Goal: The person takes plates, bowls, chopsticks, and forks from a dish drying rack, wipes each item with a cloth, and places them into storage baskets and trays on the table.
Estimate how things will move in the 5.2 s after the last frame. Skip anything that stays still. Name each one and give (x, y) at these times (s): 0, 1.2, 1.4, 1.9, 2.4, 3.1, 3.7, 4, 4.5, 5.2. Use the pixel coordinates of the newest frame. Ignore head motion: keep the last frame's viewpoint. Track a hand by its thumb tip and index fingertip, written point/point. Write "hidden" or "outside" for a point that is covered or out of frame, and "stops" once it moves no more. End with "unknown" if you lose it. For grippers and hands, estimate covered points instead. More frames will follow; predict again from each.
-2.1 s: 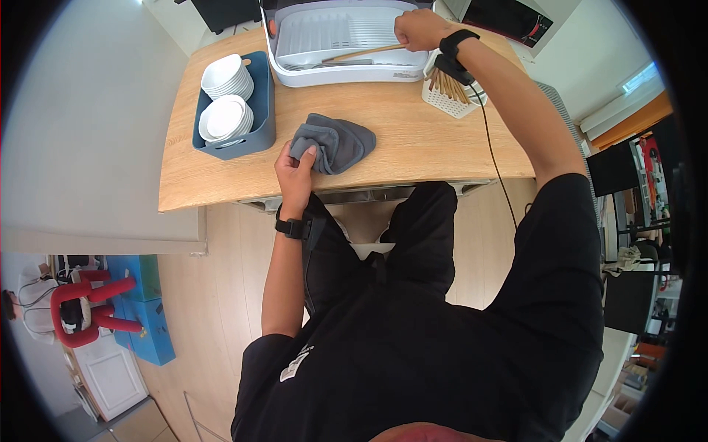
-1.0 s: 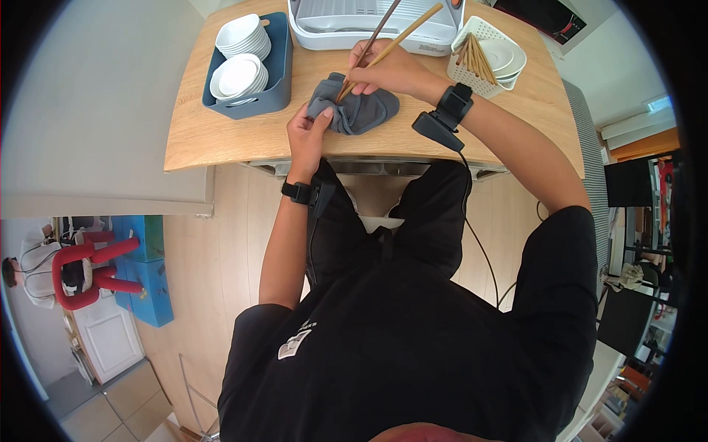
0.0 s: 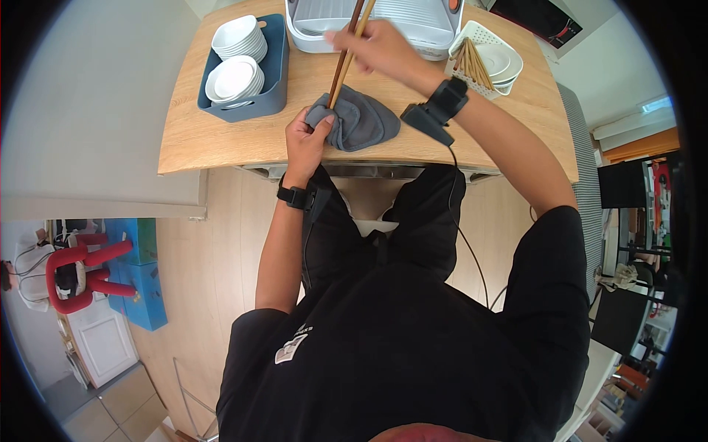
pair of chopsticks, one light and one dark: (350, 46) (379, 102) (367, 98) (338, 120) (337, 125) (337, 124) (337, 124) (336, 123) (339, 126) (381, 139)
right hand: (329, 43)/(343, 57) (439, 104)/(430, 105) (440, 124)/(430, 123) (391, 151)/(386, 153) (416, 178)/(449, 183) (405, 363)/(418, 358) (447, 347)/(491, 323) (450, 267)/(487, 252) (390, 168)/(392, 153) (444, 172)/(444, 161)

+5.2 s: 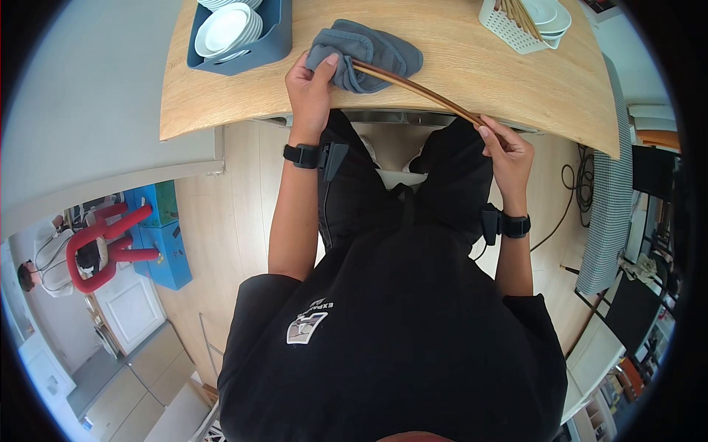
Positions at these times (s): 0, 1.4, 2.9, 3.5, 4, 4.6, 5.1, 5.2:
gray cloth: (364, 55) (369, 57) (394, 60) (392, 61) (378, 58) (367, 55) stops
pair of chopsticks, one light and one dark: (407, 84) (366, 77) (329, 39) (321, 41) (362, 68) (427, 79) (413, 82) (413, 82)
left hand: (332, 55)/(333, 45) (335, 57)/(336, 48) (365, 72)/(361, 53) (362, 70)/(359, 58) (347, 62)/(343, 54) (336, 58)/(334, 46) stops
right hand: (482, 127)/(482, 114) (448, 121)/(425, 118) (396, 98)/(398, 86) (395, 96)/(397, 86) (430, 116)/(432, 105) (500, 113)/(503, 104) (481, 122)/(484, 112) (480, 122)/(482, 113)

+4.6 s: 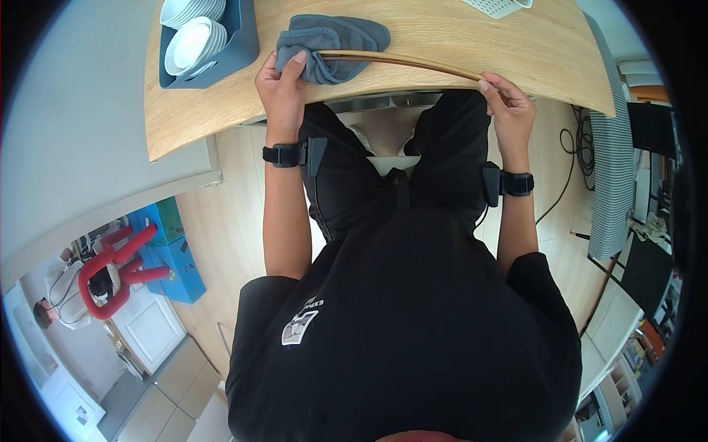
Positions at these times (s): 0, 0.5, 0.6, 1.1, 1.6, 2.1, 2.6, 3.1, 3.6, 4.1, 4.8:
gray cloth: (331, 46) (331, 47) (331, 47) (340, 48) (350, 52) (346, 53) (349, 54) (342, 51) (333, 45) (336, 43) (337, 51)
pair of chopsticks, one light and one dark: (396, 60) (382, 65) (382, 66) (332, 59) (294, 49) (287, 51) (287, 50) (314, 59) (398, 67) (378, 65) (328, 65)
left hand: (300, 55)/(296, 44) (296, 53)/(297, 41) (295, 53)/(297, 41) (310, 54)/(304, 48) (319, 61)/(313, 49) (317, 60)/(313, 53) (319, 59)/(314, 52) (311, 57)/(306, 53) (302, 55)/(299, 43) (311, 60)/(305, 40) (300, 58)/(299, 47)
right hand: (480, 84)/(482, 74) (462, 95)/(463, 85) (460, 96)/(462, 86) (412, 102)/(412, 90) (374, 91)/(373, 80) (378, 98)/(376, 88) (366, 90)/(366, 76) (396, 94)/(394, 84) (483, 94)/(478, 83) (461, 91)/(452, 83) (407, 98)/(402, 86)

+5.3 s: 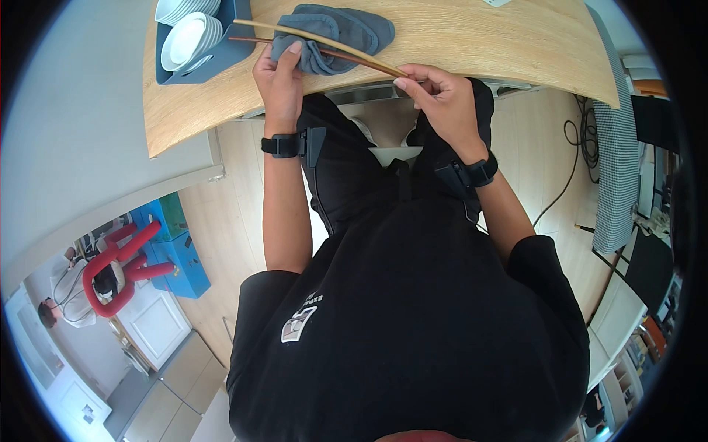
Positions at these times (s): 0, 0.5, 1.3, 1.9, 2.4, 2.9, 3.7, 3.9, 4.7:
gray cloth: (332, 38) (334, 36) (338, 35) (346, 42) (337, 37) (338, 35) (339, 38) stops
pair of chopsticks, one light and one dark: (321, 48) (305, 35) (301, 34) (298, 43) (380, 53) (396, 46) (403, 45) (404, 44) (406, 39)
left hand: (293, 46)/(294, 34) (298, 44)/(298, 36) (303, 45)/(301, 34) (316, 50)/(310, 46) (309, 45)/(304, 34) (308, 43)/(304, 34) (309, 42)/(306, 34) (311, 45)/(307, 40) (303, 44)/(303, 37)
right hand: (400, 83)/(401, 70) (385, 69)/(384, 56) (380, 72)/(374, 67) (381, 76)/(374, 71) (463, 81)/(456, 72) (482, 71)/(472, 59) (494, 65)/(483, 53) (498, 66)/(490, 54) (496, 55)/(494, 44)

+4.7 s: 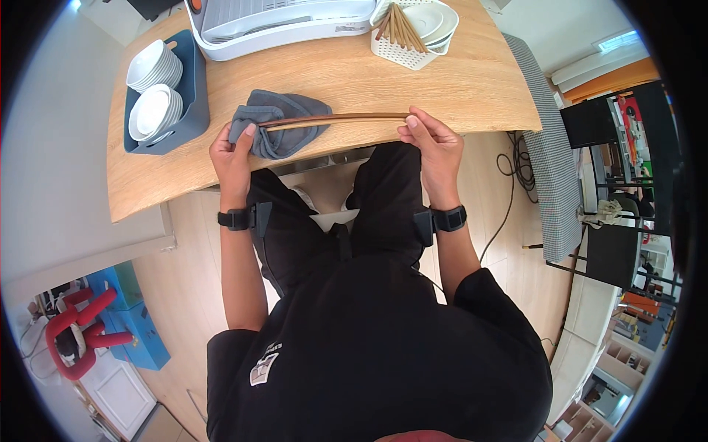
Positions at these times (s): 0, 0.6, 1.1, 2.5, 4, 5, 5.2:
pair of chopsticks, one light and one dark: (335, 117) (414, 66) (479, 18) (417, 27) hidden hidden hidden
right hand: (412, 119)/(411, 109) (464, 104)/(466, 91) (515, 75)/(525, 67) (429, 59)/(434, 52) outside (314, 21)/(322, 18) (322, 24)/(322, 20)

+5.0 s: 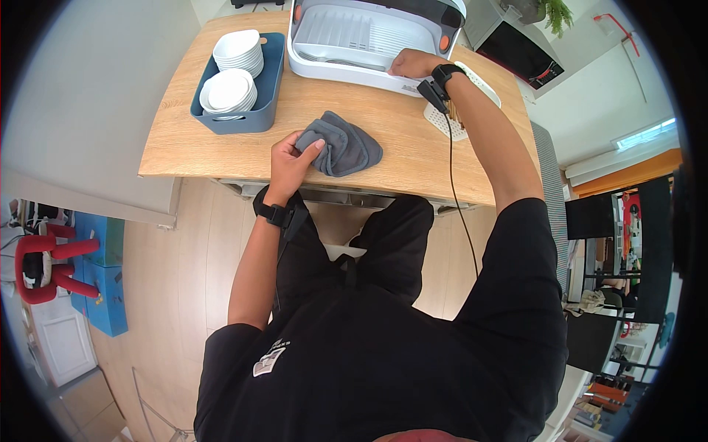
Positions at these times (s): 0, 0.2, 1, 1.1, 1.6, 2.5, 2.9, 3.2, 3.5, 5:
pair of reddish-brown chopsticks: hidden hidden hidden hidden hidden hidden hidden (354, 64) (352, 63) (330, 79)
right hand: (388, 73)/(393, 72) (393, 78)/(393, 74) (381, 65)/(396, 72) (382, 66)/(395, 70) (379, 68)/(394, 71) (390, 72)/(397, 74) (392, 73)/(394, 73) (395, 73)/(394, 72) (397, 76)/(392, 71) (328, 100)/(322, 96)

